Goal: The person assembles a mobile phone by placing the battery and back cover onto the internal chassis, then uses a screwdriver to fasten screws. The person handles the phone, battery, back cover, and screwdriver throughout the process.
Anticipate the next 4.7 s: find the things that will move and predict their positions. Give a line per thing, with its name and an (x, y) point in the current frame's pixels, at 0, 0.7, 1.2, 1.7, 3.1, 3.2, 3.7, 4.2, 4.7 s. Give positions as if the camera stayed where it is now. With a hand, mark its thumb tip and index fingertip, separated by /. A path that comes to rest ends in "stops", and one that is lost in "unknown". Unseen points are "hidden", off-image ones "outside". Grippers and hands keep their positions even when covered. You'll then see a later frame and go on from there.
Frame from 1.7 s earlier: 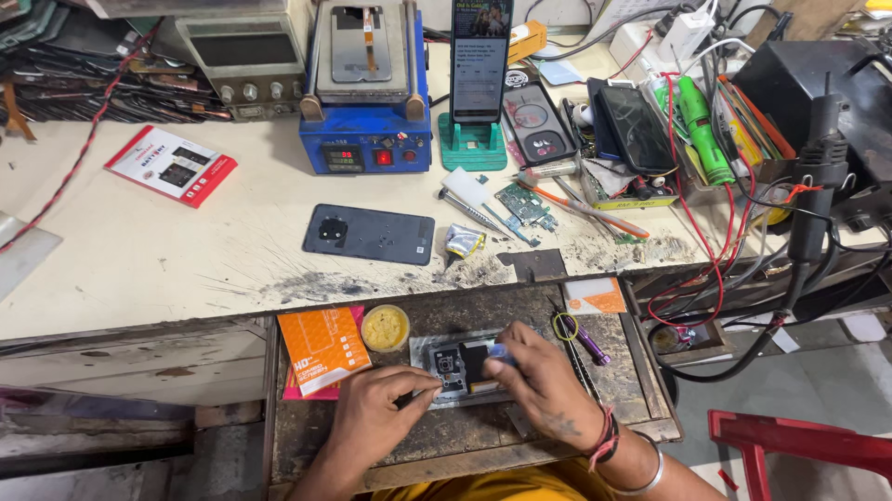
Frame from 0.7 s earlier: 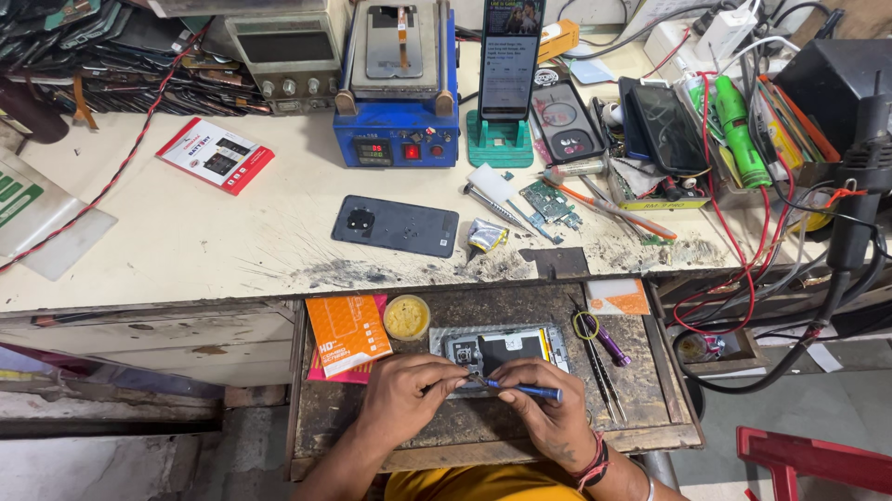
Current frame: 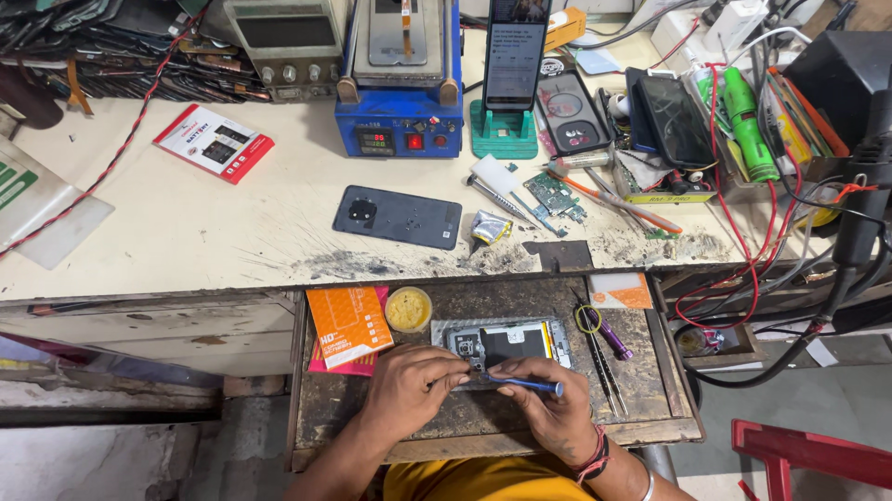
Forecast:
blue precision screwdriver: (524, 383) (566, 349) (569, 351) (568, 352) (519, 339) (520, 338) (505, 341) (500, 336) hidden
left hand: (463, 378)/(464, 367) (512, 417)/(527, 395) unknown
right hand: (505, 387)/(510, 371) (552, 354)/(584, 321) (555, 353)/(586, 321) (554, 353)/(584, 321) (507, 354)/(519, 307) (503, 354)/(516, 308) (499, 363)/(488, 326) (494, 350)/(484, 319) (490, 348)/(479, 316)

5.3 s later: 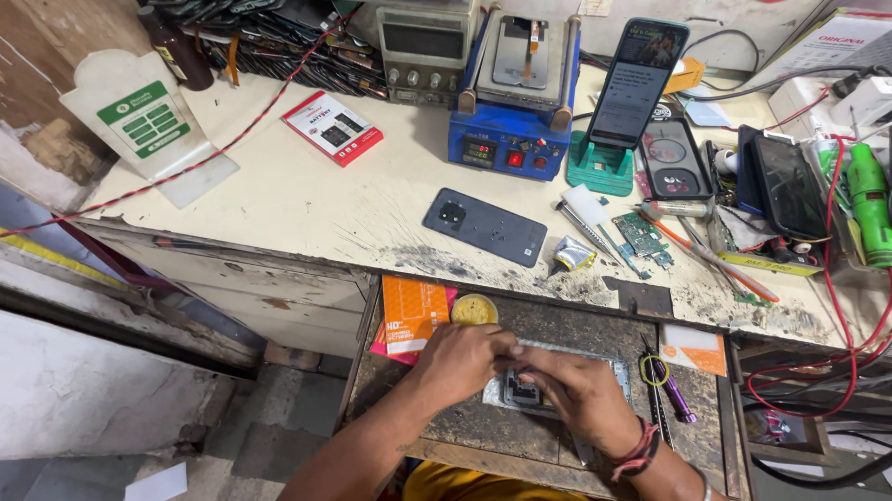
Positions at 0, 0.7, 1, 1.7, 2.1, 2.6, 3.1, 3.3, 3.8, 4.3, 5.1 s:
blue precision screwdriver: hidden hidden (579, 346) (565, 254) (560, 250) (626, 324) (598, 350) (592, 354) (578, 363) (619, 365) (559, 402)
left hand: (507, 363)/(507, 352) (508, 367)/(508, 354) (514, 374)/(508, 362) (525, 373)/(518, 364) (530, 375)/(522, 364) (536, 355)/(526, 330) (530, 359)/(527, 347) (529, 359)/(525, 348) (525, 363)/(523, 352) (524, 369)/(525, 344) (512, 384)/(528, 358)
right hand: (524, 381)/(522, 347) (528, 390)/(523, 351) (567, 355)/(592, 326) (547, 252)/(567, 250) (545, 250)/(564, 248) (619, 320)/(654, 309) (594, 347)/(626, 329) (589, 354)/(619, 337) (572, 364)/(598, 349) (599, 370)/(648, 343) (544, 413)/(567, 386)

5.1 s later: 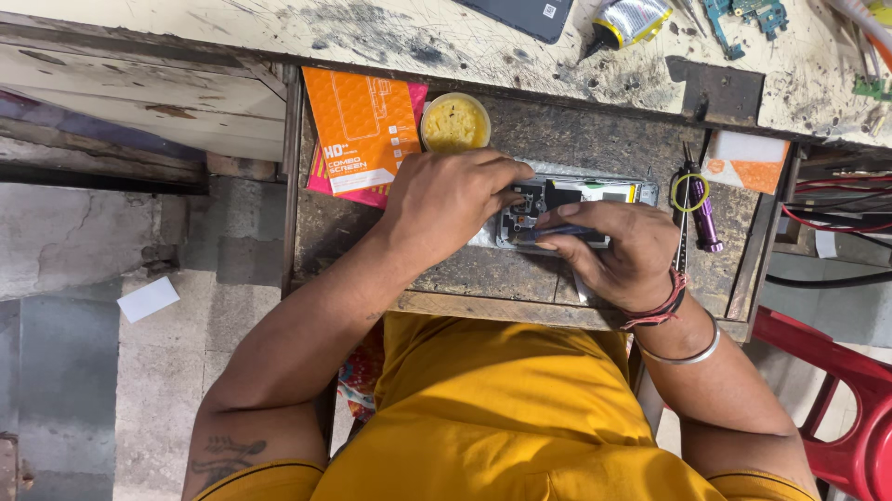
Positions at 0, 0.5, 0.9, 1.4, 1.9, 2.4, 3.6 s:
blue precision screwdriver: (560, 231) hidden hidden hidden hidden hidden (641, 42)
left hand: (503, 203)/(524, 172) (516, 200)/(524, 169) (508, 186)/(512, 165) (503, 179)/(506, 154) (502, 177)/(504, 151) (504, 183)/(504, 157) (478, 175)/(516, 158)
right hand: (541, 242)/(572, 214) (535, 263)/(532, 249) (524, 251)/(510, 240) (516, 238)/(500, 223) (506, 239)/(492, 224) (502, 251)/(492, 227) (612, 43)/(672, 33)

